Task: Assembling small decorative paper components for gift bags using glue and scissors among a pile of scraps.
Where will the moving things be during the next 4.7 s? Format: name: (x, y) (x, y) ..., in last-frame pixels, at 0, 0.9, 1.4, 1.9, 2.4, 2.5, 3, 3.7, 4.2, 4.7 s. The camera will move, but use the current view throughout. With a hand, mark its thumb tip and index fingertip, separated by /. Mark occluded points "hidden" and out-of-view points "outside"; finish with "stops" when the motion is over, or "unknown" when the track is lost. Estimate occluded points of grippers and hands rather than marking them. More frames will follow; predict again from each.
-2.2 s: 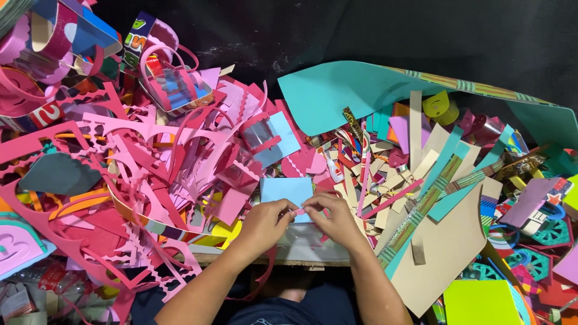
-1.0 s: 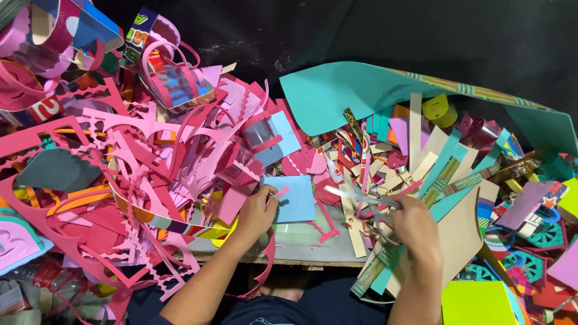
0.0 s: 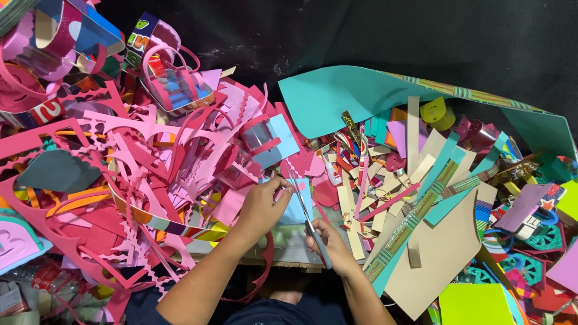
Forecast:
gray-handled scissors: (307, 217) (310, 220) (328, 218) (320, 211) (314, 209) (307, 206) (319, 210) (350, 220) (389, 187) (324, 190)
pink scalloped foam strip: hidden hidden hidden (247, 204) (293, 214) (306, 198) (313, 197) (318, 193) (323, 196) (323, 196)
small clear plastic bag with pink foam sides: (241, 172) (241, 172) (241, 172) (241, 172) (241, 172) (241, 172) (250, 175) (268, 190) (256, 179) (289, 196)
left hand: (290, 191)/(288, 190) (297, 196)/(295, 196) (285, 193)/(288, 183) (226, 184)/(214, 175) (284, 208)/(278, 198) (269, 201)/(253, 191) (244, 181)/(245, 170) (249, 178)/(246, 172) (244, 173)/(239, 167) (285, 191)/(288, 191)
right hand: (304, 241)/(306, 233) (306, 241)/(308, 235) (320, 233)/(323, 223) (326, 238)/(342, 214) (294, 228)/(292, 222) (305, 214)/(304, 216) (339, 230)/(346, 216) (355, 230)/(358, 206) (394, 216)/(417, 196) (311, 199)/(311, 191)

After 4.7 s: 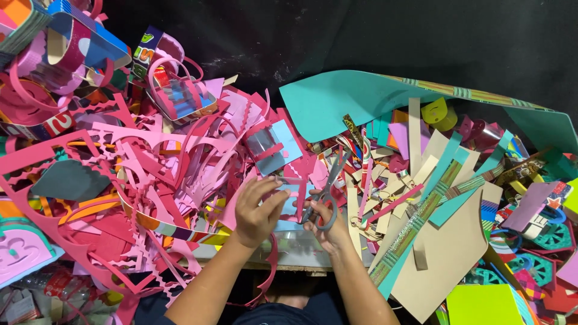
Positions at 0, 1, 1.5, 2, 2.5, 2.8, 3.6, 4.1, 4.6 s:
gray-handled scissors: (326, 191) (327, 200) (317, 213) (322, 210) (322, 193) (332, 196) (331, 200) (307, 217) (306, 215)
small clear plastic bag with pink foam sides: (289, 197) (261, 183) (261, 184) (268, 188) (284, 195) (278, 193) (262, 183) stops
left hand: (286, 192)/(289, 193) (271, 200)/(253, 178) (272, 200)/(252, 177) (283, 203)/(251, 172) (293, 217)/(263, 177) (285, 213)/(256, 177) (260, 198)/(249, 175) (261, 207)/(255, 173) (262, 210)/(252, 175)
right hand: (313, 201)/(314, 193) (310, 219)/(331, 203) (301, 232)/(318, 215) (304, 224)/(322, 205) (301, 211)/(321, 195) (311, 213)/(322, 200) (319, 218)/(317, 210) (299, 234)/(303, 229) (293, 239)/(303, 228)

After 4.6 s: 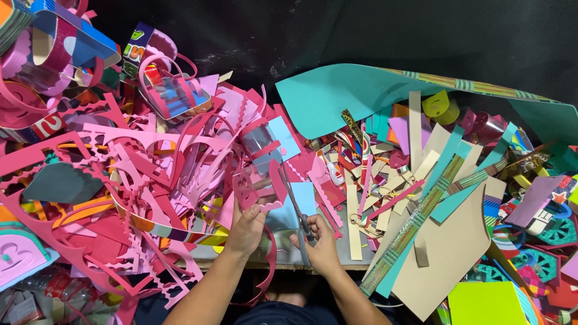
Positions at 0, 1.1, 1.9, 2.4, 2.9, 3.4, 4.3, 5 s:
gray-handled scissors: (299, 215) (310, 217) (290, 218) stops
small clear plastic bag with pink foam sides: (259, 187) (257, 187) (278, 199) (293, 211) (312, 206) (310, 208) (365, 186) (305, 195)
left hand: (259, 210)/(249, 175) (254, 209)/(248, 177) (274, 205)/(264, 175) (275, 203)/(282, 195) (281, 209)/(286, 202) (293, 220)/(293, 214) (287, 209)/(305, 196) (298, 205)/(300, 202)
right hand: (292, 238)/(302, 227) (301, 230)/(306, 223) (296, 217)/(311, 190) (295, 234)/(303, 195) (308, 227)/(328, 186) (309, 221)/(328, 194) (350, 205)/(387, 193) (312, 212)/(330, 175)

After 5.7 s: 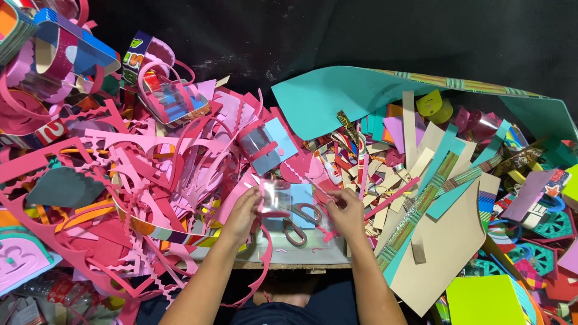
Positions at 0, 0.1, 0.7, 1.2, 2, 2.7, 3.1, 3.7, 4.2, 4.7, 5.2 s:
pink scalloped foam strip: (314, 185) (319, 185) (296, 199) (297, 195) (294, 201) (295, 210) (308, 227) (323, 244) (314, 245) (311, 245) (304, 236)
small clear plastic bag with pink foam sides: (274, 198) (276, 198) (289, 201) (288, 208) (290, 204) (291, 200) (300, 208) (311, 222) (304, 221) (301, 221) (297, 216)
left hand: (263, 192)/(269, 184) (266, 195)/(273, 186) (274, 204)/(282, 196) (275, 202)/(285, 197) (277, 203)/(286, 198) (281, 206)/(285, 210) (284, 226)/(289, 221) (294, 241)/(296, 239) (283, 235)/(296, 206) (280, 232)/(293, 206) (275, 223)/(287, 199)
right hand: (329, 203)/(326, 194) (329, 202)/(327, 192) (315, 214)/(309, 202) (316, 205)/(310, 202) (313, 210)/(307, 209) (315, 212)/(311, 214) (326, 215)/(328, 208) (332, 214)/(333, 207) (326, 220)/(326, 209) (323, 231)/(323, 213) (308, 244)/(313, 205)

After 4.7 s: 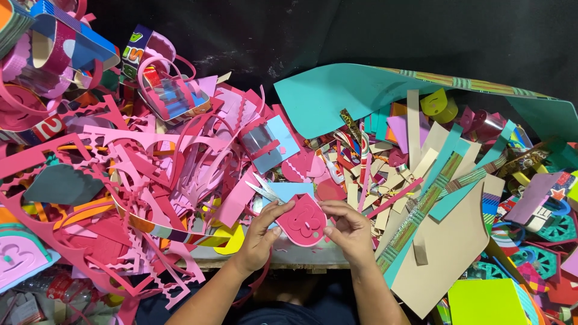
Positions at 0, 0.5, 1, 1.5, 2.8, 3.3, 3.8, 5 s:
pink scalloped foam strip: (312, 245) (304, 235) (344, 202) (317, 205) (271, 219) (277, 221) (285, 234) (285, 240)
small clear plastic bag with pink foam sides: (302, 220) (298, 214) (286, 208) (257, 178) stops
small white glue bottle: (332, 170) (332, 170) (332, 170) (332, 170) (332, 167) (339, 169) (331, 205) (330, 223)
left hand: (280, 232)/(293, 204) (275, 221)/(287, 197) (272, 212)/(267, 190) (259, 203)/(250, 199) (263, 205)/(263, 203) (266, 209)/(268, 201) (275, 220)/(279, 205) (278, 225)/(284, 208)
right hand: (324, 230)/(324, 212) (308, 243)/(314, 204) (322, 198)/(322, 194) (310, 216)/(312, 194) (333, 176)/(336, 168) (338, 176)/(341, 169) (328, 212)/(336, 200) (325, 223)/(338, 218)

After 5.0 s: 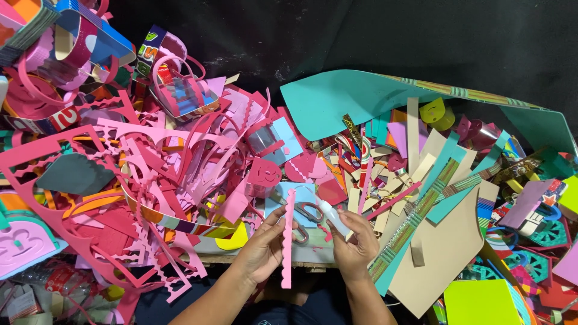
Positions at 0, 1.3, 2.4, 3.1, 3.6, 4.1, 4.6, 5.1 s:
pink scalloped foam strip: (288, 238) (286, 236) (285, 229) (284, 223) (281, 215) (277, 206) (272, 206) (274, 201)
small white glue bottle: (335, 220) (331, 235) (327, 259) (329, 269) (326, 273) (326, 277) (356, 206) (340, 177)
left hand: (282, 223)/(287, 207) (280, 220)/(286, 205) (277, 215)/(283, 200) (276, 208)/(281, 194) (272, 202)/(276, 188) (267, 194)/(271, 183) (262, 193)/(265, 183) (261, 192)/(264, 189)
right hand: (328, 222)/(341, 217) (328, 238)/(338, 234) (327, 262)/(337, 260) (329, 271)/(339, 269) (325, 277)/(334, 272) (326, 281)/(335, 276) (352, 211)/(366, 212) (335, 181)/(350, 172)

